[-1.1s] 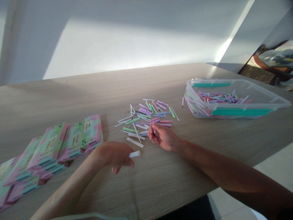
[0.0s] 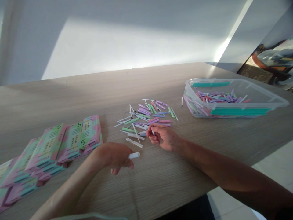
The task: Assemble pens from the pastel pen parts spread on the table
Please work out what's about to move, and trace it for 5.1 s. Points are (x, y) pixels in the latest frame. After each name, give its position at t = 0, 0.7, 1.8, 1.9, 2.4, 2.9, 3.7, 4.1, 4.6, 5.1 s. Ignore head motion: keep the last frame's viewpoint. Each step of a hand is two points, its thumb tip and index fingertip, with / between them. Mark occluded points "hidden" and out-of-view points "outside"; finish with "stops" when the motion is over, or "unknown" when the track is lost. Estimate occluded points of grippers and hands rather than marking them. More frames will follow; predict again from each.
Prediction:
short thin white pen part: (153, 132) (159, 127) hidden hidden hidden hidden (175, 111) (170, 115) (163, 121) (160, 130)
right hand: (151, 129)/(151, 131) (158, 118)/(154, 123) (162, 117)/(161, 117) (166, 112)/(165, 113) (167, 113)/(164, 113) (164, 111)/(162, 110) (173, 109)/(172, 105) (171, 117)/(168, 113) (163, 117)/(163, 119) (164, 130)/(162, 130)

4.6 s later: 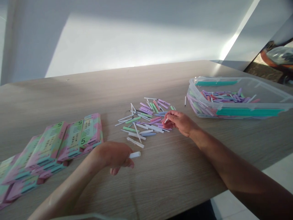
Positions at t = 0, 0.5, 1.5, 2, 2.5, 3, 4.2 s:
short thin white pen part: (166, 120) (162, 130) (158, 132) (157, 131) (158, 131) (156, 131) (161, 117)
right hand: (166, 117)/(166, 119) (166, 130)/(164, 130) (164, 133)/(164, 134) (162, 133)/(162, 133) (163, 133)/(162, 133) (159, 133)/(158, 132) (162, 119)/(158, 112)

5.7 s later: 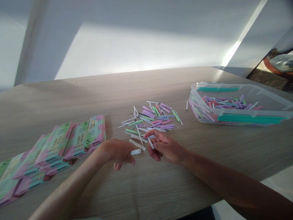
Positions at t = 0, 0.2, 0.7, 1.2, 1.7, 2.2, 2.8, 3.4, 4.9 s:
short thin white pen part: (151, 143) (151, 142) (158, 133) (159, 132) (160, 133) (163, 135) (159, 135) (160, 131) (143, 151)
left hand: (129, 163)/(133, 165) (130, 163)/(132, 166) (128, 161)/(131, 166) (129, 162)/(129, 169) (128, 162)/(130, 169) (126, 161)/(129, 169) (131, 163)/(127, 171) (130, 162)/(130, 167) (131, 163)/(129, 169)
right hand: (152, 146)/(146, 139) (153, 146)/(146, 138) (157, 129)/(153, 132) (158, 132)/(158, 133) (159, 133)/(158, 132) (160, 132)/(155, 128) (161, 132)/(157, 130) (159, 134)/(157, 129) (147, 153)/(142, 151)

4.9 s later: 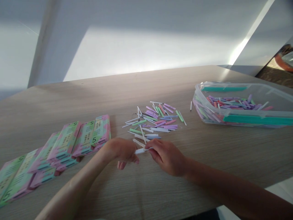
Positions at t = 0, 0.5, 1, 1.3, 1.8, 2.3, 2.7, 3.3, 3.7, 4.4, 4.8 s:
white pen barrel: (140, 151) (140, 151) (140, 152) (140, 152) (140, 152) (140, 152) (140, 152) (140, 152) (138, 148) (134, 144) (133, 143)
left hand: (135, 162)/(133, 168) (136, 162)/(132, 168) (134, 163)/(135, 167) (134, 163)/(134, 168) (135, 163)/(132, 169) (134, 163)/(134, 168) (134, 162)/(136, 168) (134, 163)/(136, 166) (134, 159)/(134, 160) (134, 155)/(133, 153) (131, 156)/(132, 155)
right hand: (150, 152)/(145, 150) (151, 154)/(146, 151) (151, 153)/(147, 151) (150, 153)/(147, 152) (150, 154)/(146, 152) (149, 153)/(147, 150) (149, 155)/(150, 151) (151, 153)/(149, 147) (164, 129)/(163, 130) (151, 137)/(154, 136) (144, 134)/(146, 132)

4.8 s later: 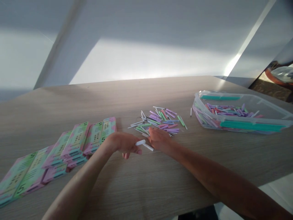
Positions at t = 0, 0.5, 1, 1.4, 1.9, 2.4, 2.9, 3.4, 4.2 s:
white pen barrel: (141, 142) (140, 143) (140, 144) (140, 144) (137, 142) (132, 137) stops
long white pen refill: (152, 133) (157, 129) (153, 135) (153, 137) (153, 135) (144, 132) (144, 133) stops
left hand: (139, 154)/(139, 154) (135, 153)/(138, 155) (137, 154)/(137, 156) (138, 154)/(136, 157) (136, 151)/(134, 155) (133, 147)/(132, 151) stops
right hand: (149, 135)/(150, 134) (166, 126)/(161, 127) (162, 131)/(157, 132) (156, 139)/(150, 132) (153, 138)/(153, 137) (151, 142)/(147, 140) (180, 110)/(179, 112) (168, 116)/(170, 114) (172, 103)/(170, 101)

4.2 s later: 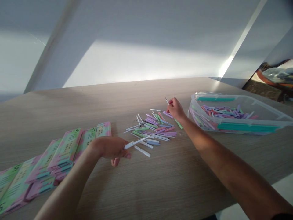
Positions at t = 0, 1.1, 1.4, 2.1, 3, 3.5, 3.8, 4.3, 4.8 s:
white pen barrel: (129, 145) (134, 150) (134, 150) (135, 150) (134, 150) (134, 149) (134, 150) (129, 145) (130, 147)
long white pen refill: (142, 140) (150, 139) (165, 122) (154, 134) (165, 124) stops
white refill with dark tip: (167, 101) (169, 125) (177, 113) hidden (146, 146) (146, 145) (146, 144) (139, 141) (141, 142)
left hand: (127, 155)/(128, 159) (131, 161)/(132, 164) (132, 161)/(131, 165) (132, 161)/(131, 167) (133, 162)/(133, 163) (132, 162)/(132, 164) (132, 161)/(131, 163) (129, 156)/(128, 158) (130, 158)/(128, 160)
right hand: (169, 106)/(167, 103) (164, 131)/(162, 132) (174, 117)/(173, 117) (156, 127)/(152, 131) (143, 151)/(138, 147) (149, 145)/(148, 144) (148, 145)/(147, 145) (154, 130)/(153, 127) (154, 140)/(155, 140)

